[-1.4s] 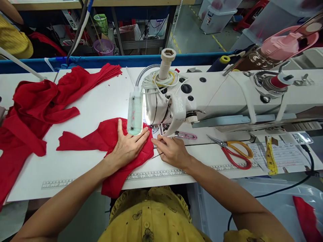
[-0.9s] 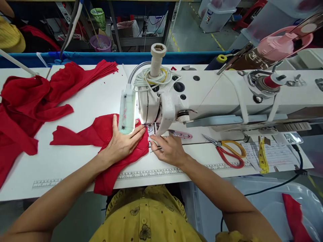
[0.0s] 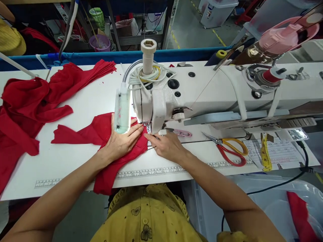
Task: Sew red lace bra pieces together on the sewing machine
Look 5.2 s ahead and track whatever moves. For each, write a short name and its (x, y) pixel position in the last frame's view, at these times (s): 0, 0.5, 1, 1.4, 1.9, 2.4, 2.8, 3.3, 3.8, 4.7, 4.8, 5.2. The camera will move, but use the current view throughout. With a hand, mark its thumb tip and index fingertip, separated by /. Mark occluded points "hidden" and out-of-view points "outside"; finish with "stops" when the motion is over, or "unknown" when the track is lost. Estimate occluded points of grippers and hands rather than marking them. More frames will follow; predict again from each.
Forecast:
red lace bra piece: (107, 133) (107, 130) (108, 130) (109, 132) (109, 129) (108, 129) (108, 128) (107, 127) (107, 126) (106, 128) stops
left hand: (136, 135)/(143, 128) (136, 132)/(142, 126) (144, 143)/(139, 144) (138, 147)/(143, 142) (140, 149)/(143, 143) (145, 151)/(144, 140) (144, 150)/(144, 141) (144, 150)/(145, 142) (142, 150)/(145, 144) (142, 150)/(144, 145) (142, 150)/(144, 144) (145, 150)/(145, 142)
right hand: (156, 139)/(146, 135) (157, 139)/(146, 134) (158, 137)/(153, 138) (157, 137)/(151, 137) (151, 134)/(147, 133) (158, 137)/(154, 132) (160, 138)/(151, 134) (161, 138)/(151, 134) (152, 137)/(145, 133) (159, 143)/(152, 144) (161, 146)/(153, 147) (154, 146)/(145, 147)

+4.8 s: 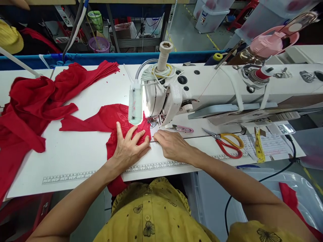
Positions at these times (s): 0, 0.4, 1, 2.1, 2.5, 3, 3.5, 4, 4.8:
red lace bra piece: (113, 124) (115, 125) (116, 123) (116, 124) (117, 124) (124, 130) (123, 128) (118, 123) (116, 122)
pink thread snips: (183, 128) (183, 128) (180, 126) (158, 134) (171, 129) (186, 128) stops
thin metal awl: hidden hidden hidden hidden hidden hidden (152, 153) (159, 156) (154, 141)
left hand: (148, 145)/(149, 140) (151, 144)/(151, 137) (142, 129)/(140, 135) (137, 129)/(136, 127) (140, 137)/(141, 141) (137, 151)/(140, 146) (142, 147)/(149, 139) (147, 133)/(146, 134) (145, 127)/(143, 134)
right hand: (165, 141)/(157, 142) (160, 140)/(151, 141) (185, 130)/(181, 127) (157, 138)/(160, 137) (166, 130)/(167, 131) (160, 142)/(148, 139) (153, 139)/(151, 141) (157, 143)/(151, 144) (155, 132)/(147, 129)

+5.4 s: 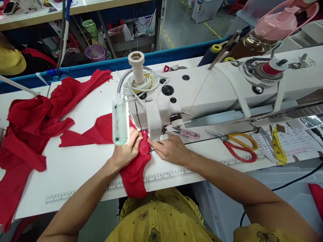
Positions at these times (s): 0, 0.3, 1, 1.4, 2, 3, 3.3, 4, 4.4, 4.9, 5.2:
left hand: (140, 136)/(139, 139) (139, 138)/(139, 139) (137, 141)/(143, 140) (138, 143)/(144, 142) (139, 141)/(145, 138) (139, 144)/(146, 141) (138, 143)/(145, 143) (140, 144)/(146, 139) stops
right hand: (154, 145)/(148, 140) (153, 145)/(153, 145) (154, 146)/(153, 144) (154, 146)/(155, 146) (155, 145)/(155, 145) (156, 144)/(156, 147) (156, 144)/(154, 144) (156, 146)/(155, 147) (156, 143)/(161, 145) (157, 145)/(152, 142) (157, 145)/(151, 140)

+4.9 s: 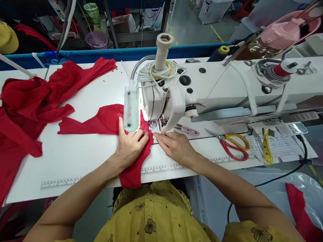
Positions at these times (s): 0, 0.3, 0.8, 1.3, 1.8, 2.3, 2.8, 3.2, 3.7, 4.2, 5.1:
right hand: (159, 138)/(154, 135) (159, 138)/(153, 134) (158, 138)/(152, 134) (172, 137)/(165, 133) (157, 139)/(152, 134) (159, 137)/(161, 142) (159, 137)/(160, 142) (159, 136)/(162, 142) (159, 136)/(163, 141) stops

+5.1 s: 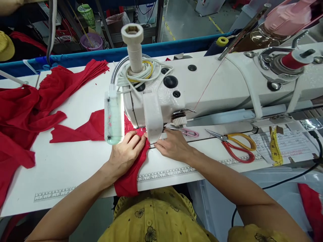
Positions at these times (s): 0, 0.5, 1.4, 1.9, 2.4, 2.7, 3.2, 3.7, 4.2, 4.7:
red lace bra piece: (101, 129) (105, 128) (103, 123) (102, 122) (101, 121) (101, 124) (120, 130) (118, 134) (102, 124) (101, 122)
thin metal awl: (152, 147) (151, 149) hidden hidden (153, 143) (150, 149) (147, 149) (150, 150) (152, 155) (152, 153)
left hand: (138, 142)/(145, 137) (133, 142)/(146, 138) (133, 138)/(143, 133) (133, 136)/(139, 136) (132, 134)/(139, 135) (144, 142)/(136, 143) (136, 140)/(141, 143) (148, 151)/(146, 147) (139, 145)/(142, 136) (138, 140)/(141, 134)
right hand: (156, 138)/(160, 145) (153, 140)/(149, 139) (154, 138)/(158, 143) (160, 136)/(161, 142) (157, 137)/(160, 143) (151, 145)/(147, 140) (151, 145)/(148, 142) (153, 146)/(146, 141) (152, 149)/(147, 144) (153, 145)/(147, 140)

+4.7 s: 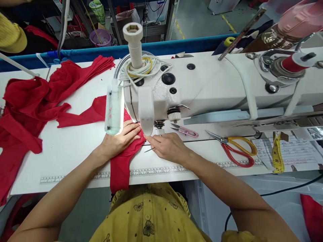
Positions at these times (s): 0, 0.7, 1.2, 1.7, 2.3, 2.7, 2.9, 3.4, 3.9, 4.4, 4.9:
red lace bra piece: (103, 116) (105, 115) (105, 116) (105, 114) (105, 114) (103, 112) (105, 117) (92, 143) (142, 177) (146, 185) (149, 184)
thin metal awl: (150, 149) (152, 145) (148, 148) (150, 152) (150, 149) (150, 144) (152, 142) (137, 156) (202, 168) (198, 196) (198, 166)
left hand: (138, 135)/(141, 130) (139, 137)/(135, 140) (137, 134)/(133, 139) (134, 138)/(142, 135) (135, 135)/(142, 131) (136, 129)/(141, 125) (131, 134)/(137, 126) (117, 148)/(130, 137) (128, 168)/(132, 173) (156, 197)/(154, 192) (150, 199)/(147, 186)
right hand: (152, 142)/(146, 137) (150, 135)/(152, 136) (150, 137)/(149, 141) (150, 142)/(148, 143) (152, 140)/(150, 141) (155, 137)/(151, 136) (153, 134)/(152, 135) (141, 153)/(141, 154) (171, 180)/(169, 165) (183, 183)/(166, 185) (179, 194)/(171, 171)

